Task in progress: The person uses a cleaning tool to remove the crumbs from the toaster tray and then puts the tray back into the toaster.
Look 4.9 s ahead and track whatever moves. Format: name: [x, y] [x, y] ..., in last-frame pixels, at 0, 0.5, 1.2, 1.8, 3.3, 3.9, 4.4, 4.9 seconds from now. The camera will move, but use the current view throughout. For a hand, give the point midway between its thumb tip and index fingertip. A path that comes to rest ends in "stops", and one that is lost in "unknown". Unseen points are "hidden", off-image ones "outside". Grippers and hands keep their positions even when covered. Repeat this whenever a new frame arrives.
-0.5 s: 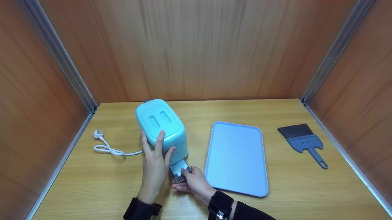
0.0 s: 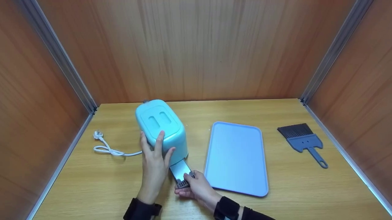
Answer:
metal toaster crumb tray: [181, 174] [182, 177] [185, 180] [189, 183] [216, 153] [222, 143] stops
left hand: [166, 140] [166, 140] [167, 140] [167, 140] [187, 143] [212, 149] [219, 150] [219, 151]
right hand: [182, 175] [184, 181] [189, 189] [197, 192] [221, 163] [223, 154] [220, 155] [219, 156]

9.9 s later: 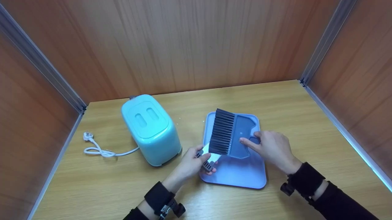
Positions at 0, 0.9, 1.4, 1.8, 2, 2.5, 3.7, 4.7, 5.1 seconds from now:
metal toaster crumb tray: [211, 157] [212, 148] [208, 149] [212, 146] [213, 146] [212, 145] [212, 142] [208, 147] [205, 157]
blue hand brush with black bristles: [239, 136] [255, 123] [242, 134] [249, 131] [251, 130] [256, 123] [254, 124] [246, 131] [237, 138]
right hand: [248, 144] [264, 134] [252, 144] [258, 140] [261, 139] [264, 133] [264, 135] [255, 144] [247, 148]

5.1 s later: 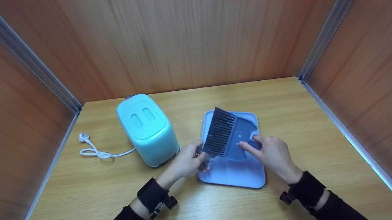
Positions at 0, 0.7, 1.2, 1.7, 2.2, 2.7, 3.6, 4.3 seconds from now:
metal toaster crumb tray: [203, 158] [209, 146] [214, 145] [214, 144] [214, 143] [213, 138] [221, 136] [220, 137]
blue hand brush with black bristles: [236, 138] [241, 137] [252, 129] [252, 125] [254, 130] [259, 137] [240, 166] [248, 154]
right hand: [246, 148] [254, 147] [264, 137] [264, 137] [264, 139] [271, 147] [253, 171] [260, 161]

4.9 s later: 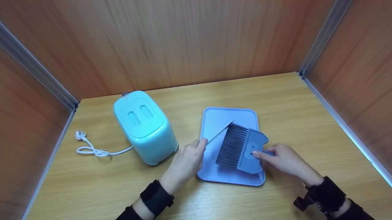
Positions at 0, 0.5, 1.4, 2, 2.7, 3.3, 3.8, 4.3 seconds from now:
blue hand brush with black bristles: [247, 150] [248, 154] [247, 153] [247, 154] [241, 157] [244, 147] [247, 151] [247, 150]
right hand: [261, 157] [261, 159] [260, 160] [259, 160] [254, 162] [256, 155] [259, 157] [259, 156]

